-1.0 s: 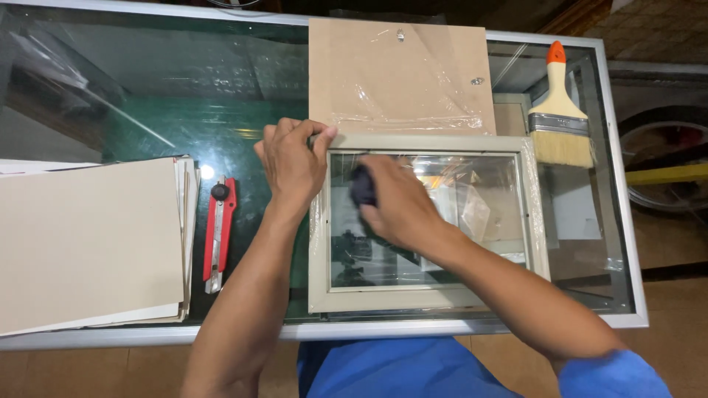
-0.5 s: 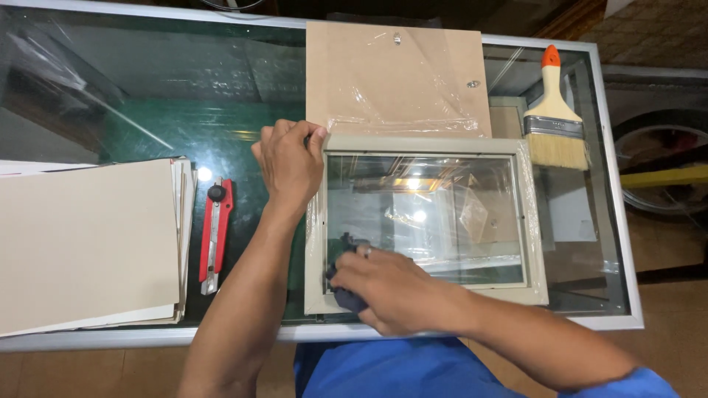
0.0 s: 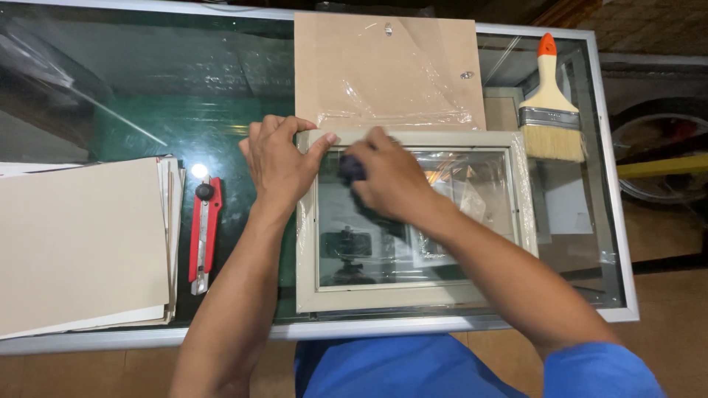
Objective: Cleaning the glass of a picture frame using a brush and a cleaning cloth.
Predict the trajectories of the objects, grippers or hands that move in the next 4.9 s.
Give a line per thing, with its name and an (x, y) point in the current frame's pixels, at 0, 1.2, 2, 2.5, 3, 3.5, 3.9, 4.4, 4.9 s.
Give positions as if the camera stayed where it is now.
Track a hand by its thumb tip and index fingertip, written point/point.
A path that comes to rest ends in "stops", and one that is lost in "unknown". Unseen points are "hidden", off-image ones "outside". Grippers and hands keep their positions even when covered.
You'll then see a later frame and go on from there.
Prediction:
dark cleaning cloth: (354, 171) (400, 221) (399, 217) (329, 224) (468, 214) (348, 238) (428, 203) (466, 176) (366, 174)
right hand: (361, 187)/(354, 159) (410, 246)/(392, 209) (408, 238)/(392, 207) (345, 242)/(328, 210) (468, 236)/(465, 201) (368, 259)/(341, 223) (414, 222)/(426, 190) (458, 195)/(472, 178) (374, 197)/(371, 170)

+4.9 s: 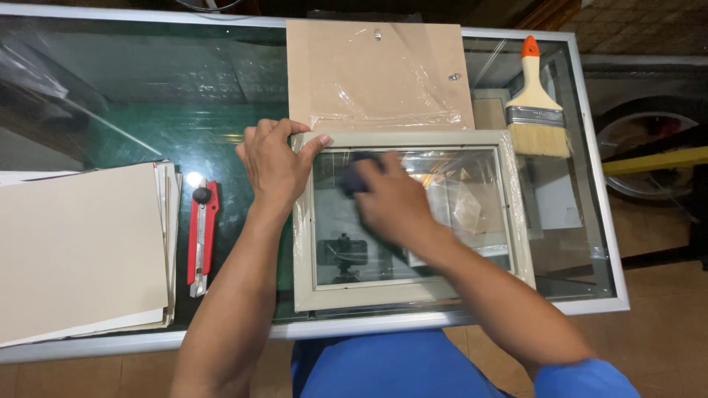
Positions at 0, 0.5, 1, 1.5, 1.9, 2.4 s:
dark cleaning cloth: (358, 175) (359, 187) (322, 176) (327, 208) (375, 166) (474, 189)
left hand: (327, 141)/(305, 136) (325, 142)/(306, 136) (308, 132)/(304, 137) (306, 130)/(303, 137) (322, 140)/(304, 135) (324, 141)/(305, 137)
right hand: (367, 197)/(364, 170) (367, 209)/(367, 183) (339, 197)/(328, 181) (342, 229)/(331, 211) (389, 186)/(375, 164) (471, 217)/(477, 203)

